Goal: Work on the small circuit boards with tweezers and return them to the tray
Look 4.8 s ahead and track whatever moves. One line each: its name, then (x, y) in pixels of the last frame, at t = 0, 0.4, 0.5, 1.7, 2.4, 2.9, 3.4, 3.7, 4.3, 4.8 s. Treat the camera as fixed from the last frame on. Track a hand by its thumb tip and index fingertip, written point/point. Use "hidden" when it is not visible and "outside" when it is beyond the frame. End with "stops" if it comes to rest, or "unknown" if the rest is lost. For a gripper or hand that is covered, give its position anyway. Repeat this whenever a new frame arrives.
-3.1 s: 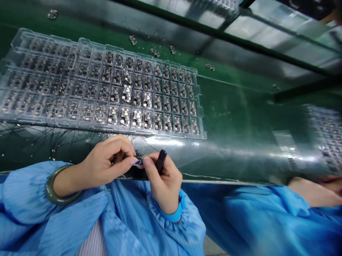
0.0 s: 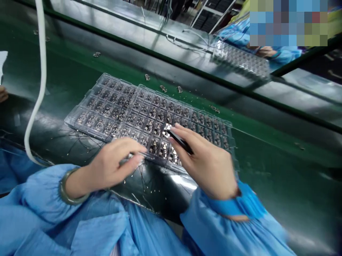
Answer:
black tweezers: (181, 142) (204, 201) (202, 200) (221, 205) (219, 204) (214, 201) (216, 201) (246, 220) (214, 214) (214, 208)
small circuit board: hidden hidden hidden hidden hidden hidden (132, 89) (156, 107) (187, 202) (185, 195)
clear plastic compartment tray: (176, 134) (176, 134) (176, 134) (198, 147) (195, 144) (184, 139) (182, 138) (185, 135) stops
left hand: (140, 155)/(146, 150) (122, 106)/(122, 102) (123, 106)/(122, 102) (134, 87)/(133, 87) (133, 92)/(133, 85) (132, 94)/(128, 90) (137, 94)/(133, 87) (155, 116)/(159, 105) (185, 201)/(183, 197) (183, 191)/(179, 195)
right hand: (170, 141)/(169, 129) (193, 194)/(190, 180) (192, 192)/(190, 180) (208, 192)/(213, 186) (209, 195)/(209, 188) (213, 197)/(206, 190) (212, 196)/(207, 187) (233, 205)/(222, 194) (196, 204)/(187, 202) (193, 197)/(188, 196)

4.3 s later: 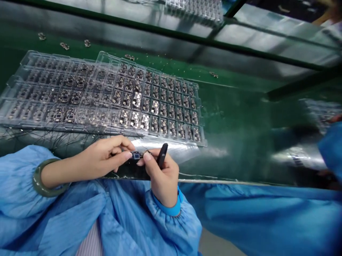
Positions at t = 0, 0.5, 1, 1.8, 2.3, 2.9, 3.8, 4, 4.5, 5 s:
black tweezers: (161, 156) (161, 151) (160, 150) (157, 150) (155, 150) (155, 150) (159, 157) (156, 155) (157, 158) (153, 153)
small circuit board: (137, 155) (136, 151) (135, 148) (126, 179) (125, 179) (125, 178) (129, 162) (128, 161) (127, 160) (122, 157)
left hand: (131, 154)/(133, 152) (130, 147)/(130, 152) (127, 144)/(128, 150) (123, 170)/(124, 176) (123, 169)/(123, 174) (123, 170)/(123, 176) (122, 157)/(122, 161) (122, 155)/(123, 161) (121, 155)/(123, 160) (112, 152)/(116, 154)
right hand: (144, 154)/(141, 155) (144, 149)/(142, 150) (143, 147)/(141, 150) (141, 146)/(144, 144) (137, 146)/(140, 148) (139, 145)/(143, 147) (144, 149)/(149, 152) (142, 148)/(147, 150) (139, 152)/(143, 151) (144, 148)/(137, 146)

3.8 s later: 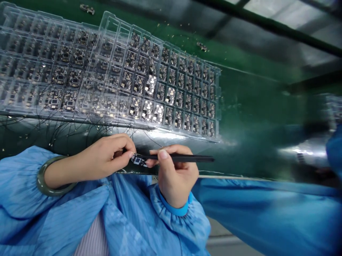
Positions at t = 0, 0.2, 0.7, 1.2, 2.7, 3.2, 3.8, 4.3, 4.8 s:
black tweezers: (177, 158) (174, 155) (174, 159) (171, 153) (105, 178) (235, 59) (162, 92) (130, 106) (183, 86)
small circuit board: (139, 160) (138, 159) (137, 157) (134, 156) (87, 181) (178, 66) (123, 85) hidden hidden
left hand: (131, 153)/(131, 158) (132, 152)/(132, 158) (130, 152)/(132, 156) (122, 150)/(126, 152) (80, 173)/(86, 178) (98, 142)/(87, 122) (88, 143)/(93, 133) (84, 156)/(95, 153) (111, 187)/(115, 156)
right hand: (160, 148)/(164, 150) (157, 146)/(161, 148) (151, 150)/(157, 150) (159, 147)/(151, 143) (84, 180)/(91, 181) (198, 59)/(192, 63) (132, 97)/(117, 88) (126, 104)/(118, 90) (159, 84)/(170, 65)

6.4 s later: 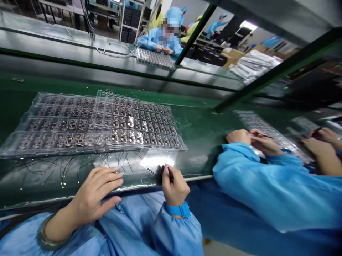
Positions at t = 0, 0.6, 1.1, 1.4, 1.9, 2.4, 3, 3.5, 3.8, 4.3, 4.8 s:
black tweezers: (170, 175) (161, 184) (158, 161) (147, 161) (147, 160) (148, 161) (148, 160) (146, 159) (150, 160) (159, 161) (156, 162)
left hand: (116, 193)/(122, 181) (142, 193)/(145, 176) (131, 184)/(138, 174) (132, 185)/(137, 174) (133, 185)/(137, 174) (133, 184)/(138, 173) (134, 184)/(138, 172) (134, 183)/(139, 172) (134, 184)/(138, 173) (130, 186)/(133, 180) (77, 111)/(77, 110)
right hand: (165, 169)/(163, 164) (160, 179)/(152, 174) (145, 159)/(149, 158) (135, 158)/(138, 159) (135, 159)/(139, 160) (135, 159)/(139, 160) (136, 157)/(141, 159) (135, 157)/(138, 160) (140, 156)/(143, 157) (148, 155)/(151, 154) (145, 157)/(145, 158)

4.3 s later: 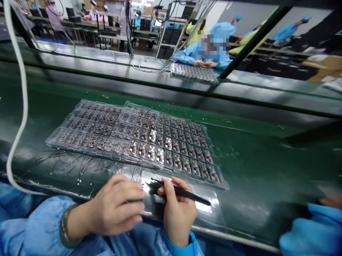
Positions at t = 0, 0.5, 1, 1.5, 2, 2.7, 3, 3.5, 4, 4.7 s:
black tweezers: (179, 191) (174, 190) (171, 191) (177, 193) (159, 188) (158, 183) (157, 182) (154, 183) (163, 175) (163, 173)
small circuit board: hidden hidden (102, 117) (145, 179) (141, 179) (142, 174) (143, 173) (143, 171) (139, 186) (139, 184)
left hand: (137, 209)/(142, 203) (104, 117)/(105, 117) (107, 115)/(103, 114) (138, 173)/(144, 171) (134, 177)/(143, 171) (135, 170)/(137, 174) (136, 170)/(137, 174) (135, 167)/(133, 173) (135, 180)/(132, 186) (137, 178)/(133, 184)
right hand: (166, 178)/(170, 178) (161, 179)/(162, 182) (161, 180)/(161, 182) (171, 182)/(169, 185) (143, 180)/(143, 182) (149, 172)/(150, 174) (150, 171)/(151, 172) (150, 172)/(152, 174) (152, 171)/(156, 159) (150, 167)/(153, 157)

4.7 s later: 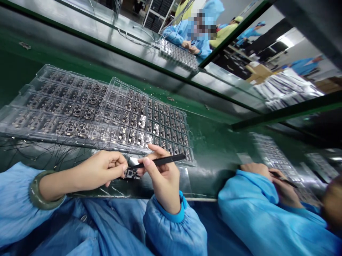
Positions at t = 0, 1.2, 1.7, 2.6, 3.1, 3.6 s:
black tweezers: (158, 162) (152, 177) (150, 192) (153, 197) (162, 187) (149, 73)
left hand: (130, 168)/(124, 174) (128, 165)/(125, 171) (127, 169)/(124, 171) (127, 177)/(133, 169) (126, 171)/(127, 165) (121, 155)/(122, 150)
right hand: (145, 157)/(147, 145) (144, 172)/(142, 168) (138, 180)/(136, 176) (141, 185)/(139, 181) (146, 174)/(144, 172) (149, 77)/(145, 71)

